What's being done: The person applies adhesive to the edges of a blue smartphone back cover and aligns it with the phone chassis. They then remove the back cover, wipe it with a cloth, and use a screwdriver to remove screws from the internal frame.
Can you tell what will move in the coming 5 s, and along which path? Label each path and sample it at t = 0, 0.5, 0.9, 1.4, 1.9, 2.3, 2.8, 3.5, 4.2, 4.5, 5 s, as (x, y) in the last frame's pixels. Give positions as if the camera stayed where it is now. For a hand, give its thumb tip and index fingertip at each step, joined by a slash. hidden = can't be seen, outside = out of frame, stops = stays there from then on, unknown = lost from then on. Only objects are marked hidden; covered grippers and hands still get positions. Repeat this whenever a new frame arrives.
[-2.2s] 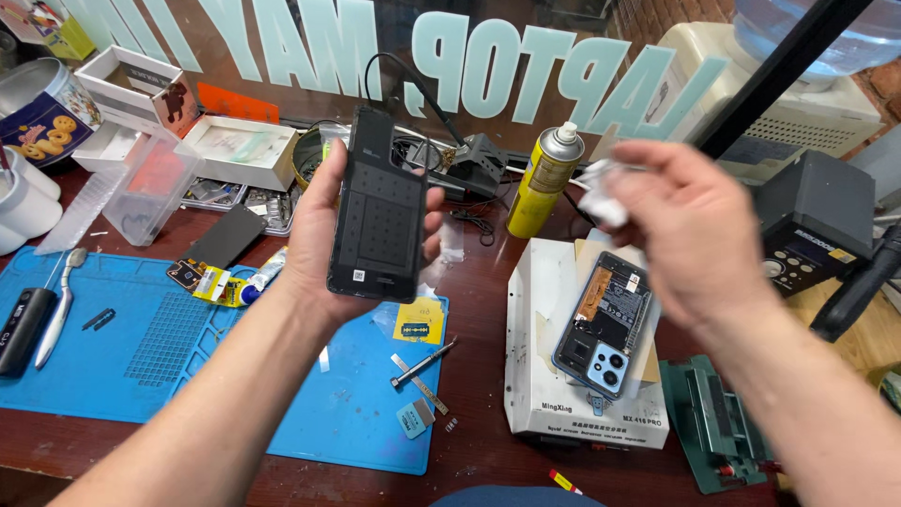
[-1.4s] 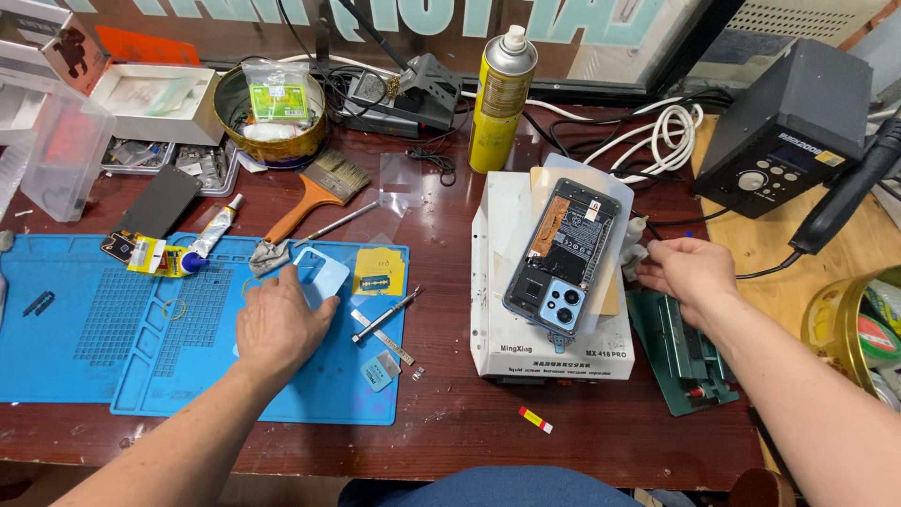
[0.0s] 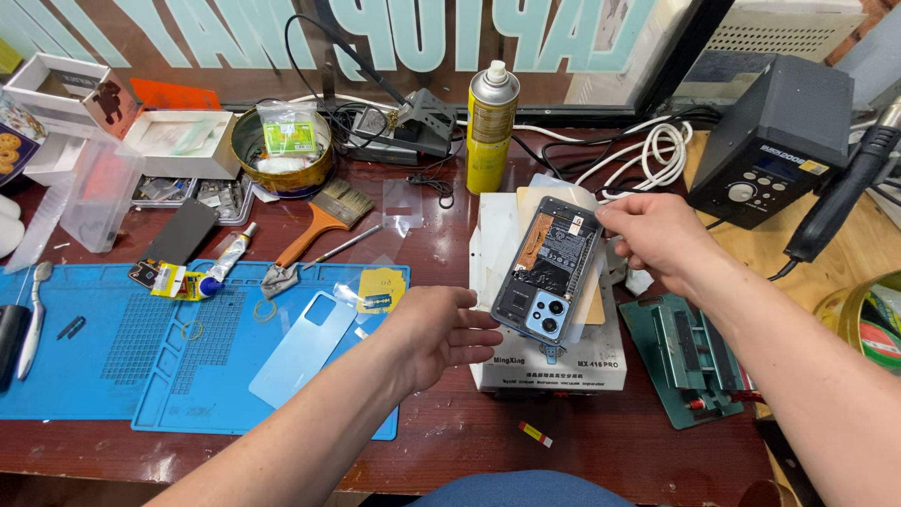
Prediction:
open smartphone chassis with exposed battery: (548, 269) (550, 265) (541, 221) (538, 175) (547, 230) (552, 242) (562, 241) (566, 231) (576, 221) stops
left hand: (463, 294)/(474, 302) (470, 292)/(492, 305) (419, 185)/(460, 202) (532, 186)/(526, 161) (524, 239)/(534, 209) (526, 249)/(542, 220) (533, 246)/(552, 213) (533, 233)/(555, 204) (560, 258)/(565, 230) (559, 270)/(569, 224) (547, 242)/(568, 217)
right hand: (600, 215)/(597, 224) (614, 211)/(611, 219) (638, 222)/(616, 220) (601, 250)/(575, 240) (606, 250)/(571, 242) (598, 269)/(568, 261) (610, 265)/(578, 256) (620, 254)/(584, 241) (634, 246)/(598, 232) stops

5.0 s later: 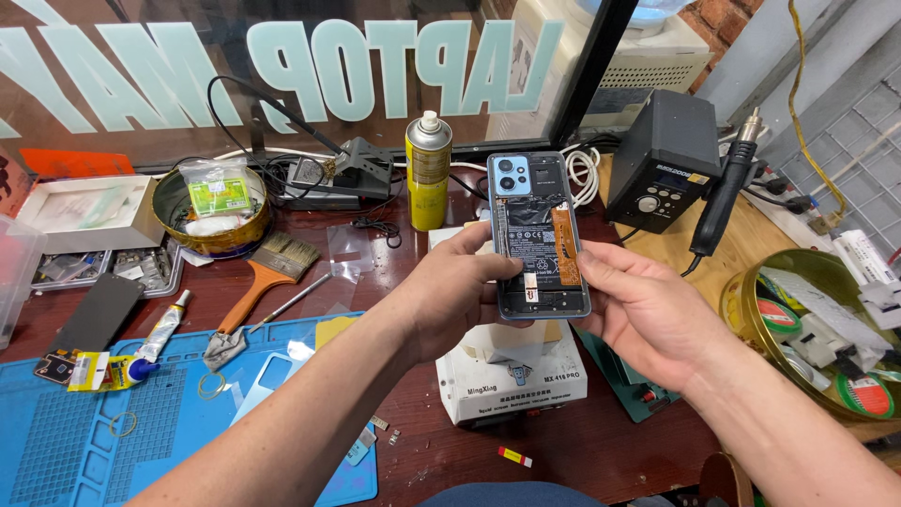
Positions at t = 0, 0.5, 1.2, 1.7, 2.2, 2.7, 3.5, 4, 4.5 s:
open smartphone chassis with exposed battery: (538, 237) (567, 225) (568, 234) (571, 232) (573, 233) (566, 236) (527, 267) stops
left hand: (515, 262)/(529, 237) (492, 208)/(519, 223) (481, 198)/(522, 211) (481, 196)/(524, 211) (482, 197)/(523, 210) (481, 207)/(519, 216) (497, 314)/(499, 298) (509, 317)/(497, 297) (500, 309)/(498, 297)
right hand: (589, 256)/(555, 246) (572, 271)/(547, 253) (561, 287)/(547, 274) (564, 285)/(548, 271) (565, 284)/(550, 276) (564, 286)/(547, 275) (562, 290)/(549, 275) (560, 286)/(550, 269) (559, 247)/(557, 243)

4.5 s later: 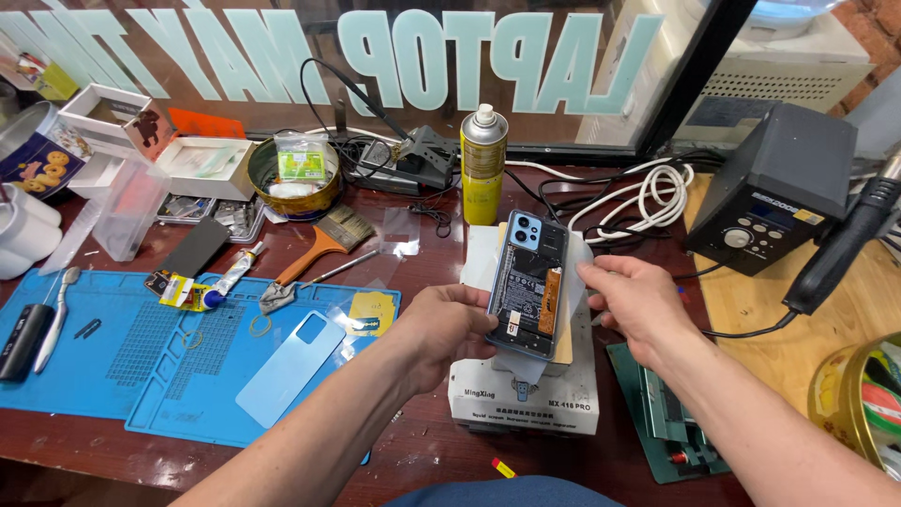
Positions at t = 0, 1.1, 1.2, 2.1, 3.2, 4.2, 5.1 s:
open smartphone chassis with exposed battery: (528, 283) (527, 290) (525, 289) (526, 291) (518, 294) (511, 294) (511, 294)
silver precision screwdriver: (373, 351) (373, 351) (373, 351) (373, 351) (373, 351) (402, 254) (592, 221)
left hand: (493, 321)/(498, 308) (504, 339)/(481, 300) (506, 339)/(481, 300) (506, 341)/(485, 286) (487, 339)/(473, 303) (382, 263)/(388, 269) (435, 251)/(434, 277)
right hand: (583, 271)/(588, 265) (559, 290)/(557, 257) (558, 289)/(558, 256) (557, 292)/(535, 275) (527, 289)/(521, 273) (344, 279)/(368, 239) (577, 204)/(599, 176)

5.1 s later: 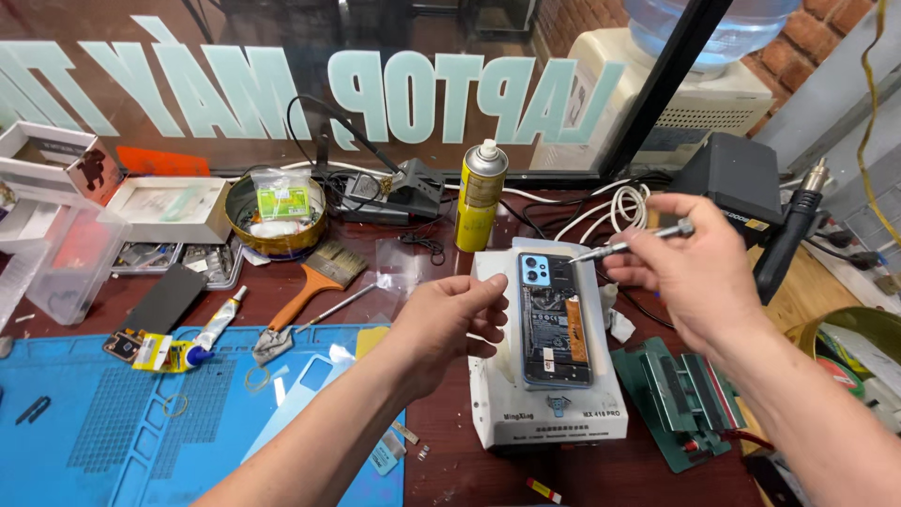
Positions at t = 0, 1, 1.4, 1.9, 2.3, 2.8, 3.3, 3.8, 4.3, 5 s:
silver precision screwdriver: (631, 244) (598, 240) (561, 247) (559, 243) (541, 253) (538, 236) (531, 237) (533, 240) (538, 244) (568, 233)
left hand: (500, 284)/(498, 308) (555, 326)/(513, 282) (566, 341)/(532, 295) (566, 346)/(524, 313) (564, 348)/(524, 316) (563, 345)/(524, 317) (563, 344)/(523, 316) (565, 346)/(523, 313) (518, 297)/(503, 283) (524, 279)/(524, 279)
right hand: (634, 230)/(645, 204) (609, 243)/(602, 222) (574, 248)/(566, 223) (569, 245)/(562, 218) (540, 247)/(557, 239) (532, 247)/(519, 239) (540, 248)/(510, 236) (544, 248)/(507, 242) (548, 250)/(516, 241) (572, 232)/(561, 218)

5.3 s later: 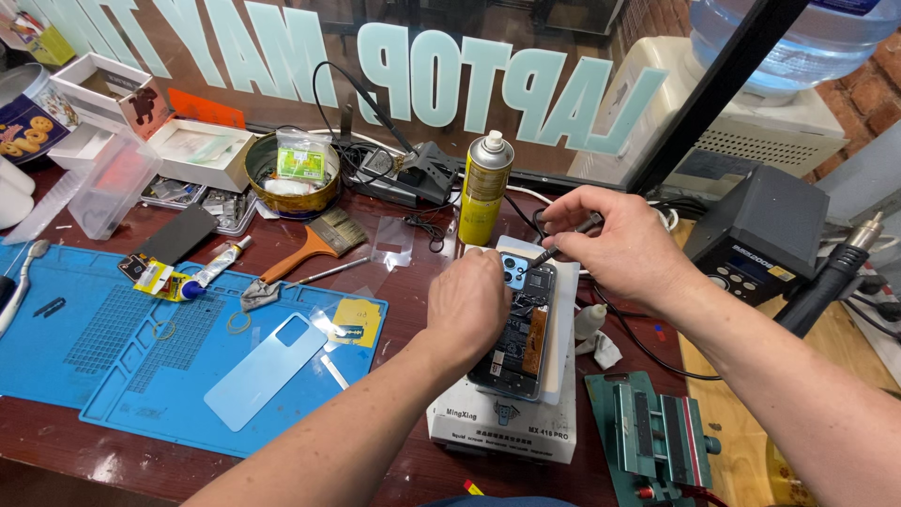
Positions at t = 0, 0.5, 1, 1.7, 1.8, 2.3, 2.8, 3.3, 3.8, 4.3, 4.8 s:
silver precision screwdriver: (562, 244) (538, 250) (542, 251) (570, 250) (571, 249) (567, 250) (531, 252) (569, 228) (589, 241) (588, 243) (557, 245)
left hand: (497, 283)/(490, 275) (484, 295)/(474, 273) (485, 286)/(486, 245) (501, 274)/(500, 222) (466, 270)/(455, 218) (268, 322)/(262, 315) (204, 325)/(194, 322) (291, 282)/(291, 277) (538, 342)/(525, 272) (536, 351)/(519, 284) (539, 354)/(519, 280)
right hand: (556, 238)/(547, 222) (525, 250)/(520, 228) (529, 250)/(522, 228) (563, 238)/(556, 223) (565, 238)/(555, 224) (554, 246)/(548, 229) (525, 244)/(520, 226) (571, 222)/(564, 199) (585, 235)/(579, 217) (582, 237)/(574, 217) (557, 246)/(528, 230)

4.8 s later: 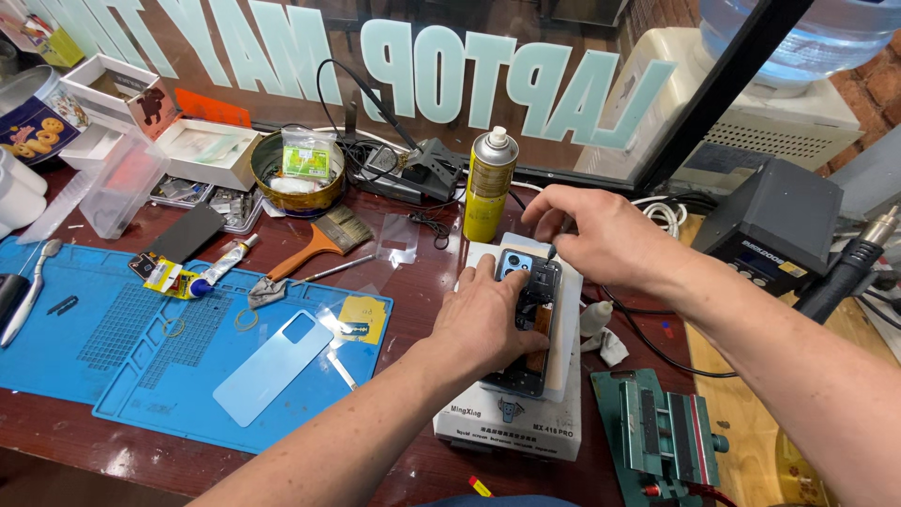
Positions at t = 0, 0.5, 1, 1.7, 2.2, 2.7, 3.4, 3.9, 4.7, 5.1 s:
silver precision screwdriver: (560, 239) (559, 234) (564, 235) (573, 234) (590, 221) (628, 249) hidden hidden (611, 233) (607, 236)
left hand: (543, 350)/(522, 276) (539, 343)/(496, 266) (539, 358)/(516, 270) (488, 258)/(488, 243) (536, 264)/(536, 248) (531, 260)/(546, 256) (504, 342)/(477, 294) (509, 360)/(466, 283) (572, 394)/(548, 304) (573, 394)/(548, 304)
right hand: (560, 241)/(531, 225) (561, 230)/(533, 218) (552, 227)/(547, 209) (578, 232)/(548, 214) (588, 212)/(575, 195) (634, 238)/(624, 216) (540, 336)/(562, 262) (535, 348)/(557, 258) (610, 213)/(615, 203) (605, 216)/(607, 207)

